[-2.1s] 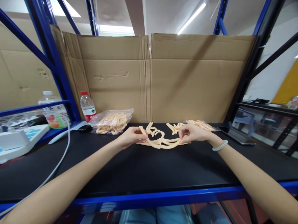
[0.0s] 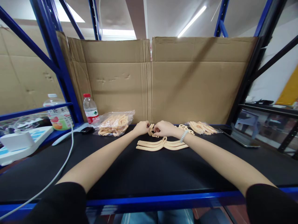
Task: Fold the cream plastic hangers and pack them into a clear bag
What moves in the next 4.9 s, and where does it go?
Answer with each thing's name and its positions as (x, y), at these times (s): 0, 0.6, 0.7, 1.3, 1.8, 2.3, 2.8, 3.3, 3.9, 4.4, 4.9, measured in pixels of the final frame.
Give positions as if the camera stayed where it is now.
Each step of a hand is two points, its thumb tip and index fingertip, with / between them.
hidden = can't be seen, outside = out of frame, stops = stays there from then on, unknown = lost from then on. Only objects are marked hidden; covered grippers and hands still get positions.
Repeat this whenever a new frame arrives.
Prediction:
cream folding hanger: (150, 128) (145, 127) (146, 127) (149, 129) (150, 136) (154, 140) (155, 141) (156, 142) (155, 140) (159, 143) (157, 143)
cream hanger hook: (154, 131) (158, 123) (160, 123) (170, 123) (173, 126) (170, 132) (171, 132) (171, 132) (172, 132) (166, 133) (158, 129)
left hand: (149, 129)/(150, 128) (143, 131)/(145, 127) (143, 131)/(145, 128) (155, 132)/(153, 131) (159, 141)/(152, 136) (160, 143)/(156, 141) (158, 143)/(159, 143) (158, 144)/(159, 143) (160, 140)/(154, 137) (165, 147)/(162, 142) (162, 143)/(159, 140)
right hand: (156, 135)/(157, 134) (159, 121)/(158, 123) (162, 120)/(161, 123) (171, 130)/(173, 128) (168, 138)/(169, 135) (167, 143)/(167, 141) (167, 144)/(169, 142) (168, 144)/(169, 142) (166, 141)/(169, 142) (165, 141)/(163, 140) (175, 134)/(172, 134)

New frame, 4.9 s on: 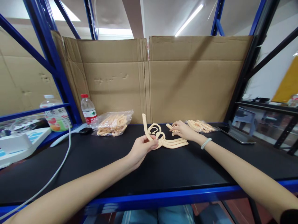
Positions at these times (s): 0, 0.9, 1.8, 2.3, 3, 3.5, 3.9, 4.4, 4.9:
cream folding hanger: (156, 142) (151, 139) (158, 143) (159, 144) (158, 143) (159, 134) (162, 149) (162, 145) (162, 142)
cream hanger hook: (156, 128) (149, 128) hidden hidden hidden hidden hidden hidden hidden
cream hanger arm: (171, 128) (163, 123) (169, 129) (168, 131) (166, 128) hidden hidden hidden hidden
left hand: (160, 141)/(157, 139) (157, 137)/(153, 137) (162, 146)/(158, 143) (162, 148)/(159, 146) (161, 142)/(158, 141) (144, 129)/(143, 129) (145, 150)/(144, 148) (145, 147)/(144, 149) (145, 145)/(145, 146)
right hand: (174, 133)/(170, 133) (170, 128)/(169, 128) (162, 143)/(161, 139) (161, 145)/(161, 143) (159, 144)/(162, 141) (178, 138)/(179, 134) (181, 149)/(182, 146) (181, 148)/(182, 146) (181, 142)/(181, 141)

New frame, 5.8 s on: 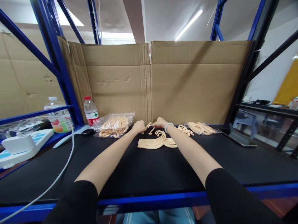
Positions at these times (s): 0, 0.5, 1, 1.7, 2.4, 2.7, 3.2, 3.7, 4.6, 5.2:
cream folding hanger: (147, 126) (151, 127) (153, 137) (153, 138) (154, 140) (155, 141) (154, 141) (154, 139) (155, 142) (155, 142)
cream hanger hook: (152, 128) (167, 124) (167, 131) (170, 129) (167, 133) (167, 133) (168, 133) (167, 132) (160, 130) (158, 129)
left hand: (148, 128)/(146, 128) (156, 129)/(152, 132) (164, 144)/(161, 144) (161, 143)/(157, 142) (163, 147)/(159, 145) (162, 146)/(160, 145) (162, 147)/(159, 145) (161, 143)/(157, 142) stops
right hand: (153, 127)/(154, 127) (168, 122)/(169, 124) (167, 130)/(167, 131) (163, 140)/(164, 140) (163, 145)/(164, 145) (163, 144)/(165, 145) (162, 144)/(165, 145) (161, 142)/(162, 143) (173, 126)/(171, 129) (175, 132)/(180, 134)

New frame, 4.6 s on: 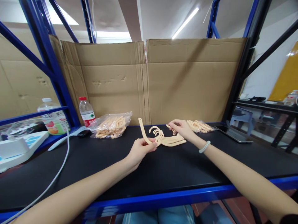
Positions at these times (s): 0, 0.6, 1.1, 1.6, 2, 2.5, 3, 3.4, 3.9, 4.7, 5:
cream folding hanger: (152, 142) (152, 142) (151, 141) (151, 141) (150, 141) (148, 139) (155, 143) (156, 145) stops
cream hanger hook: (156, 129) (154, 129) (152, 128) (153, 128) (150, 128) (147, 128) hidden hidden hidden hidden hidden
cream hanger arm: (171, 128) (171, 128) (167, 129) (167, 131) (167, 126) (162, 130) (167, 125) (163, 129) (163, 129) (164, 133) (166, 133)
left hand: (159, 144)/(157, 142) (158, 142)/(156, 141) (158, 141)/(154, 140) (157, 141)/(154, 139) (158, 141)/(155, 140) (156, 139)/(154, 138) (157, 142)/(154, 140) (158, 148)/(155, 145) stops
right hand: (170, 125)/(169, 128) (172, 131)/(177, 133) (174, 131)/(173, 133) (173, 132)/(173, 133) (172, 126)/(171, 125) (165, 132)/(165, 131) (162, 138)/(161, 135) (159, 145)/(159, 141) (159, 143)/(159, 139) (157, 146)/(157, 143) (158, 147)/(157, 144)

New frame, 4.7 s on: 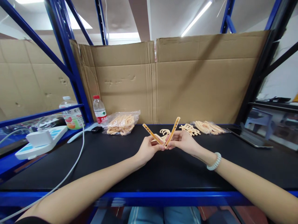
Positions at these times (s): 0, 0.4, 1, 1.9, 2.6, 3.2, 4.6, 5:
cream folding hanger: (164, 146) (164, 145) (162, 144) (168, 138) (167, 145) (164, 139) (165, 136) (165, 136)
left hand: (168, 148)/(164, 145) (167, 147)/(162, 143) (165, 144)/(159, 142) (151, 136)/(149, 134) (150, 144)/(146, 145) (166, 149)/(161, 135) unknown
right hand: (166, 144)/(165, 141) (166, 145)/(166, 142) (163, 145)/(165, 143) (184, 139)/(184, 135) (185, 143)/(184, 143) (165, 140)/(171, 132) unknown

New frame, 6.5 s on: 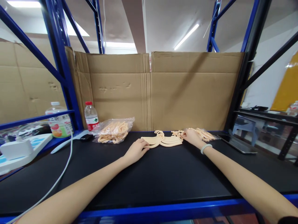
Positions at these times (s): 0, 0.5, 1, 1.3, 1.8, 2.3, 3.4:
cream folding hanger: (160, 143) (159, 139) (156, 138) (152, 138) (152, 140) (154, 141) (152, 136)
small cream hanger clip: (182, 133) (189, 127) (184, 125) (184, 126) (184, 140) (184, 141) (186, 137)
right hand: (183, 135)/(185, 139) (191, 127)/(189, 129) (180, 137)/(181, 138) (181, 139)/(183, 139) (181, 142)/(182, 143) (180, 144)/(182, 144) (184, 136)/(186, 136)

